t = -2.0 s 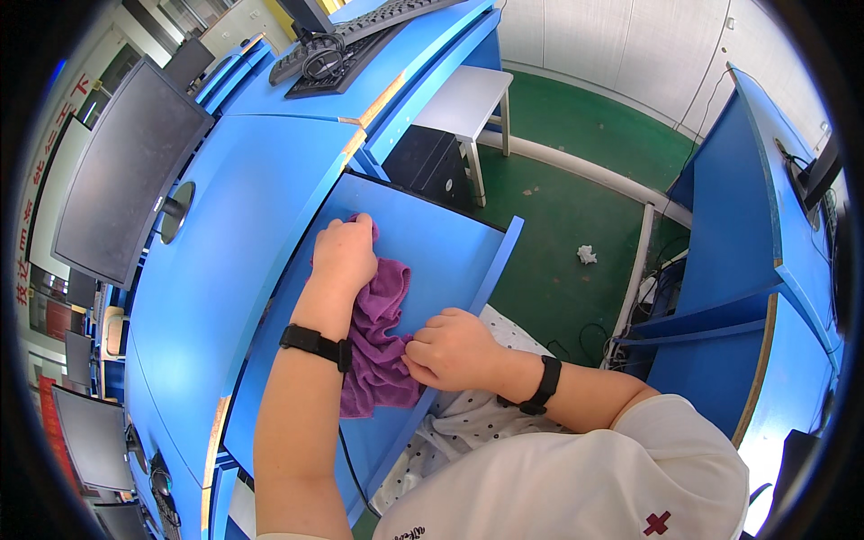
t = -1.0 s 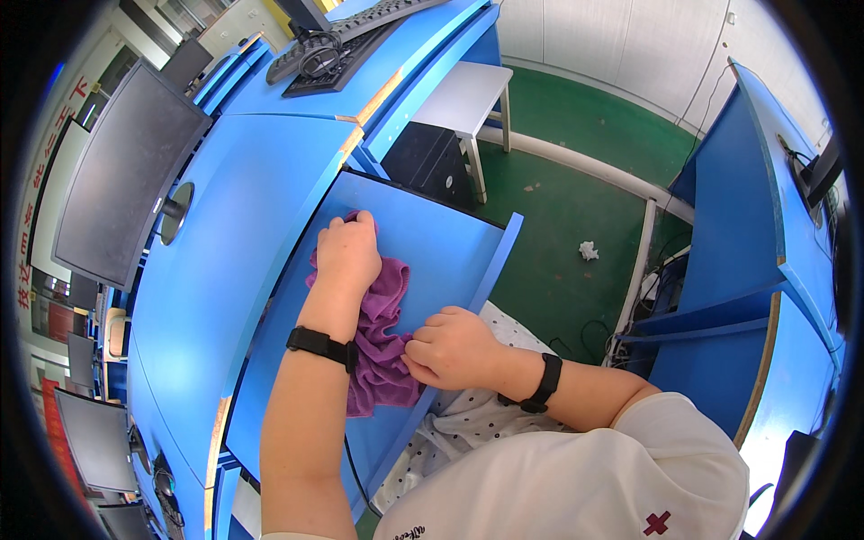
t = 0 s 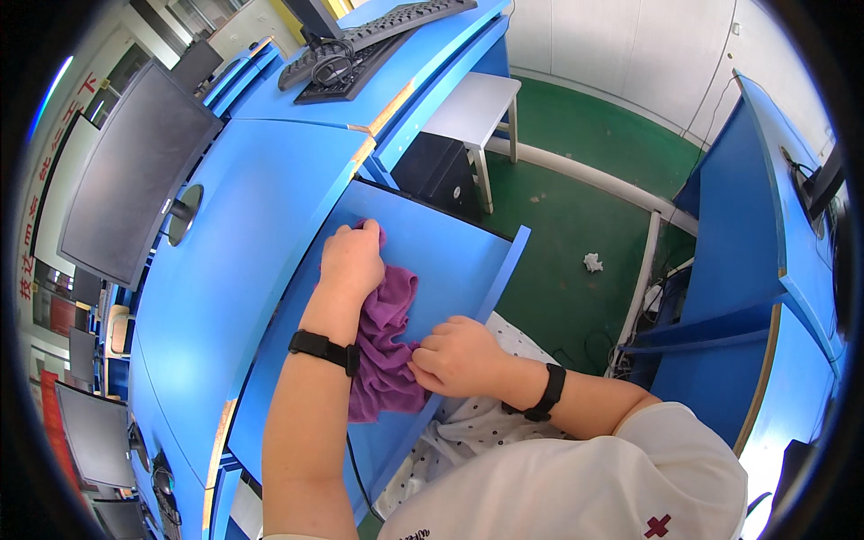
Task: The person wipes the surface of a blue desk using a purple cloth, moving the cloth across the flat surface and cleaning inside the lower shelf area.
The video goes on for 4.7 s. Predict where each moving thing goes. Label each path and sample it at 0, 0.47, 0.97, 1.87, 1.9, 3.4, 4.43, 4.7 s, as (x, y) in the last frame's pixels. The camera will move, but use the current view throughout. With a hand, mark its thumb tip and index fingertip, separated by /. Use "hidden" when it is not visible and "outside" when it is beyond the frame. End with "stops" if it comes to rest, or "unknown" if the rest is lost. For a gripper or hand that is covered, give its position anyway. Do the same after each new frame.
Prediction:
purple cloth: (385, 342) (389, 340) (391, 339) (392, 341) (394, 343) (370, 344) (378, 352) (368, 348)
left hand: (365, 255)/(365, 240) (375, 254)/(374, 238) (376, 253)/(377, 238) (389, 271)/(389, 258) (393, 275)/(393, 263) (348, 265)/(352, 255) (356, 266)/(360, 253) (344, 256)/(348, 245)
right hand: (415, 366)/(437, 368) (422, 365)/(439, 366) (422, 364)/(441, 364) (426, 366)/(445, 367) (426, 366)/(445, 367) (419, 380)/(437, 378) (425, 383)/(439, 379) (424, 385)/(437, 379)

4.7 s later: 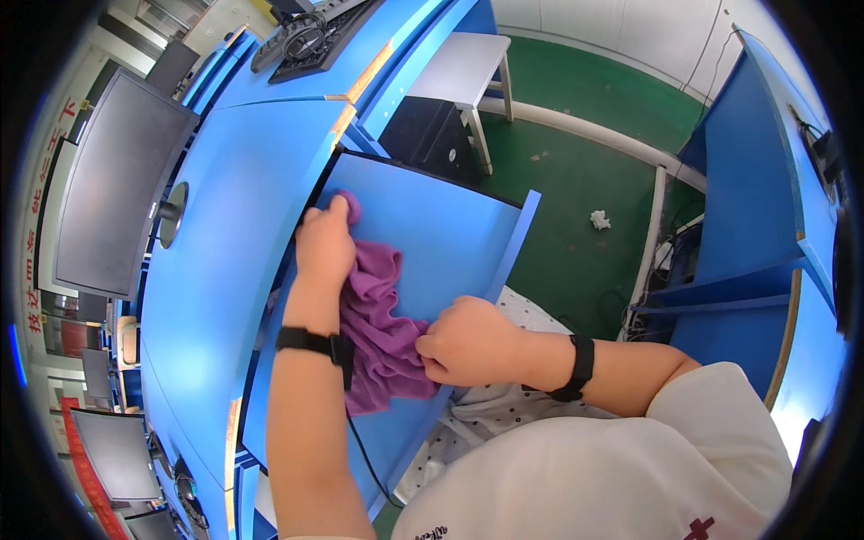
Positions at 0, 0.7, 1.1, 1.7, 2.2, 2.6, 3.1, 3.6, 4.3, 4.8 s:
purple cloth: (374, 328) (383, 329) (384, 328) (394, 328) (381, 337) (386, 312) (372, 319) (368, 350) (401, 320) (406, 322)
left hand: (342, 233)/(344, 222) (353, 237)/(358, 224) (354, 238)/(356, 226) (364, 265)/(368, 256) (350, 274)/(353, 258) (346, 210)/(349, 194) (323, 254)/(318, 240) (307, 318)/(302, 307) (379, 223)/(383, 207) (387, 222)/(390, 208)

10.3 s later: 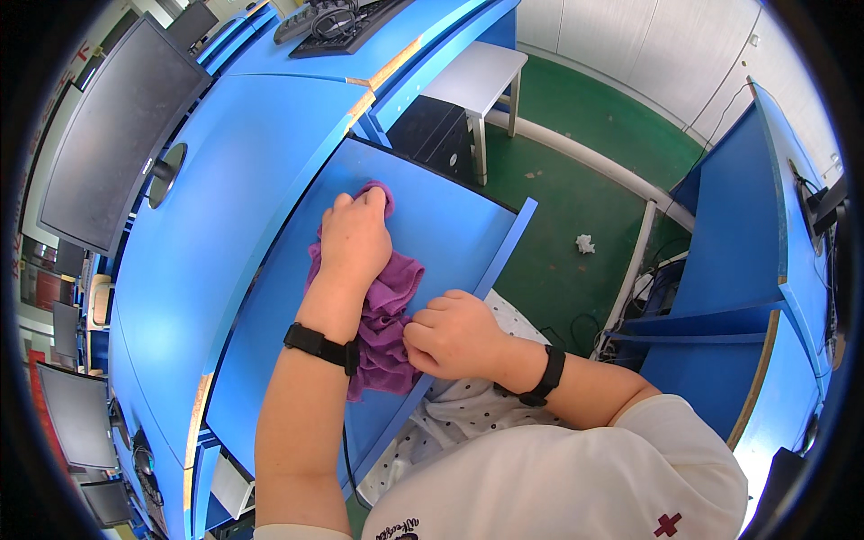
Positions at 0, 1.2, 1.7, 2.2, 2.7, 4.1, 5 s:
purple cloth: (383, 321) (367, 285) (370, 312) (358, 305) (358, 306) (364, 303) (370, 301)
left hand: (371, 223)/(374, 214) (329, 192)/(324, 167) (357, 243)/(363, 235) (326, 218)/(331, 207) (337, 220)/(346, 214) (350, 214)/(358, 208) (353, 200)/(358, 188)

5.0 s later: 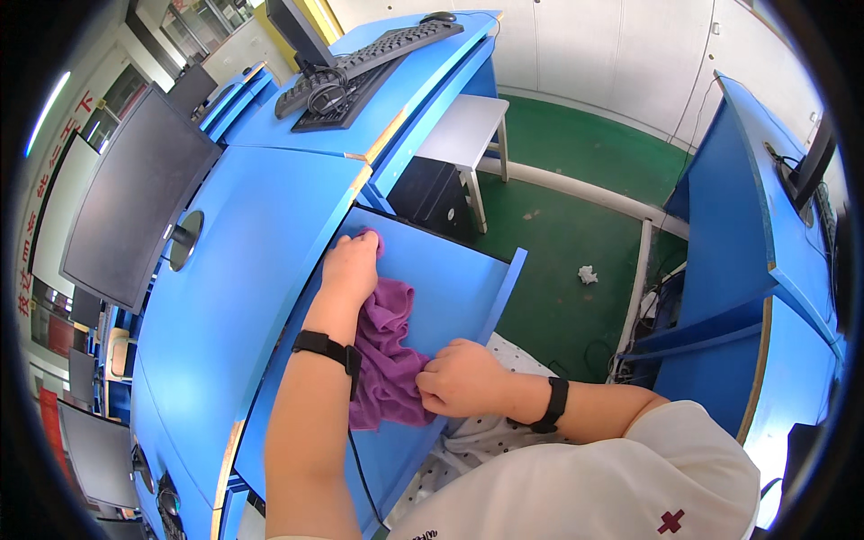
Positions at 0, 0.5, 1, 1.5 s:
purple cloth: (386, 351) (387, 359) (386, 387) (387, 426)
left hand: (362, 262)/(367, 251) (371, 296)/(375, 286) (379, 346)/(380, 337) (369, 408)/(368, 395)

